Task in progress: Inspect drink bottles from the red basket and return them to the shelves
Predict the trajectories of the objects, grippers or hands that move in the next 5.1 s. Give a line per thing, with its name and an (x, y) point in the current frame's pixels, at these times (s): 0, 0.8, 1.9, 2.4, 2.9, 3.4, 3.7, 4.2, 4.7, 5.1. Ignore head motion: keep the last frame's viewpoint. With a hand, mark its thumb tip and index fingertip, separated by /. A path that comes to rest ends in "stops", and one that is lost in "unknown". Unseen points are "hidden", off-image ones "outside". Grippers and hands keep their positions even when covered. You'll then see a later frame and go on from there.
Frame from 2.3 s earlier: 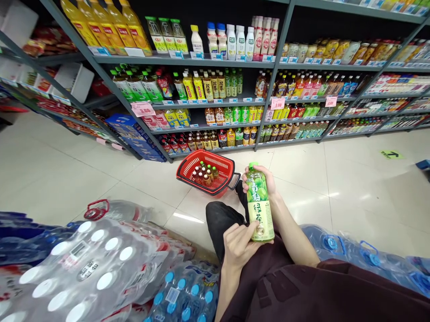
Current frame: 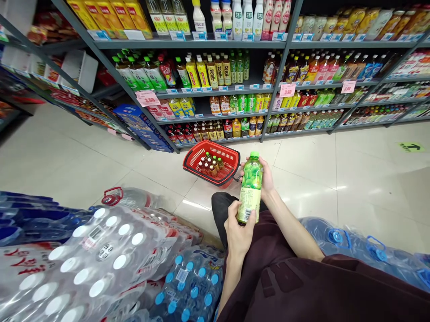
green plum tea bottle with green cap: (251, 190) (247, 193) stops
left hand: (252, 210)/(242, 203) (241, 208)/(237, 208) (240, 210)/(243, 200) (247, 208)/(247, 201) (247, 207)/(246, 201) (246, 207)/(247, 202) (245, 208)/(246, 205) (253, 210)/(247, 204) (239, 206)/(255, 209) (255, 209)/(241, 199)
right hand: (257, 157)/(249, 159) (249, 163)/(243, 164) (247, 165)/(242, 168) (245, 165)/(245, 169) (245, 165)/(244, 169) (244, 166)/(245, 169) (243, 166)/(245, 168) (248, 164)/(246, 169) (246, 165)/(248, 171) (241, 168)/(239, 170)

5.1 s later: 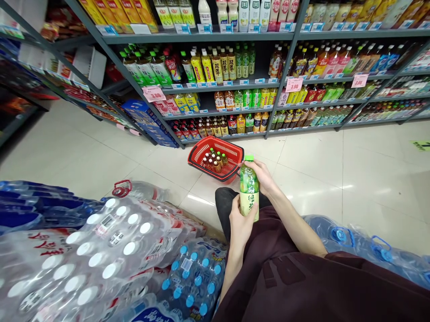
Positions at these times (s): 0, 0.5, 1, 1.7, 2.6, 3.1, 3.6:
green plum tea bottle with green cap: (249, 190) (249, 191) (248, 188) (249, 188) (255, 175) (239, 171) (250, 175)
left hand: (257, 203)/(244, 193) (255, 203)/(243, 191) (255, 201)/(240, 190) (249, 204)/(239, 190) (248, 229)/(243, 213) (245, 226)/(241, 211) (241, 222)/(237, 210)
right hand: (244, 161)/(242, 164) (242, 162)/(241, 166) (238, 173)/(242, 167) (242, 181)/(248, 168) (251, 174)/(258, 167) (242, 176)/(238, 163) (253, 180)/(248, 169)

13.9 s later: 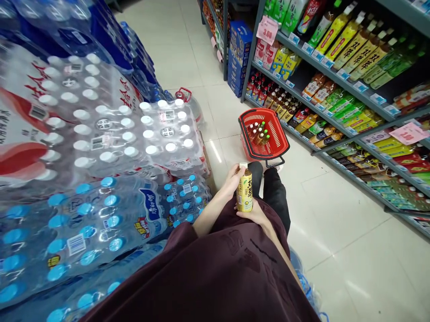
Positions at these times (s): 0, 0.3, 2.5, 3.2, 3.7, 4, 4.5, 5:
yellow-label tea bottle with cream cap: (245, 190) (242, 196) (247, 198) (246, 196) (247, 195) (248, 197) (245, 197) (245, 197)
left hand: (248, 166)/(247, 170) (239, 160)/(244, 167) (248, 166)/(250, 171) (254, 177)/(247, 165) (249, 175)/(247, 164) (252, 177)/(252, 166) (248, 170)/(247, 167) (248, 170)/(246, 169)
right hand: (236, 215)/(239, 202) (244, 234)/(237, 208) unknown

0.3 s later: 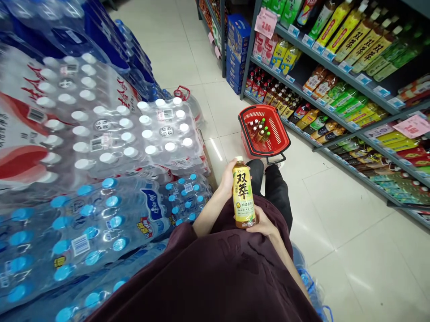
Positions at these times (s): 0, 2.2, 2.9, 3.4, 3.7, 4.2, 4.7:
left hand: (239, 158)/(245, 164) (248, 164)/(251, 169) (255, 174)/(248, 163) (250, 173)/(247, 162) (253, 175)/(252, 163) (249, 167)/(247, 165) (248, 168)/(247, 166)

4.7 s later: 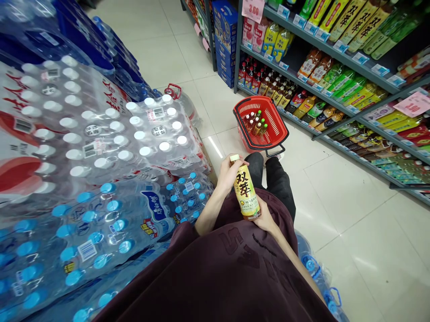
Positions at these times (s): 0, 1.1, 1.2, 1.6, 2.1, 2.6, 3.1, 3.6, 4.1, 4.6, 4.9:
yellow-label tea bottle with cream cap: (245, 188) (248, 187) (248, 186) (251, 184) (251, 185) (248, 187) (248, 187) (249, 187) (259, 191) (254, 186) (251, 177)
left hand: (244, 160)/(243, 159) (248, 161)/(249, 159) (246, 160)/(249, 159) (233, 157)/(251, 161) (224, 155)/(250, 163) (232, 163)/(246, 160) (232, 162)/(245, 161) (235, 164)/(246, 158) (243, 167)/(251, 154) (248, 163)/(253, 151) (259, 165)/(250, 155)
right hand: (242, 215)/(243, 197) (244, 214)/(257, 189) (246, 210)/(260, 188) (255, 201)/(268, 190) (250, 204)/(265, 190) (249, 208)/(263, 194) (249, 209)/(263, 195) (246, 212)/(261, 194) (273, 200)/(251, 208) (268, 199)/(249, 201) (248, 197)/(259, 180)

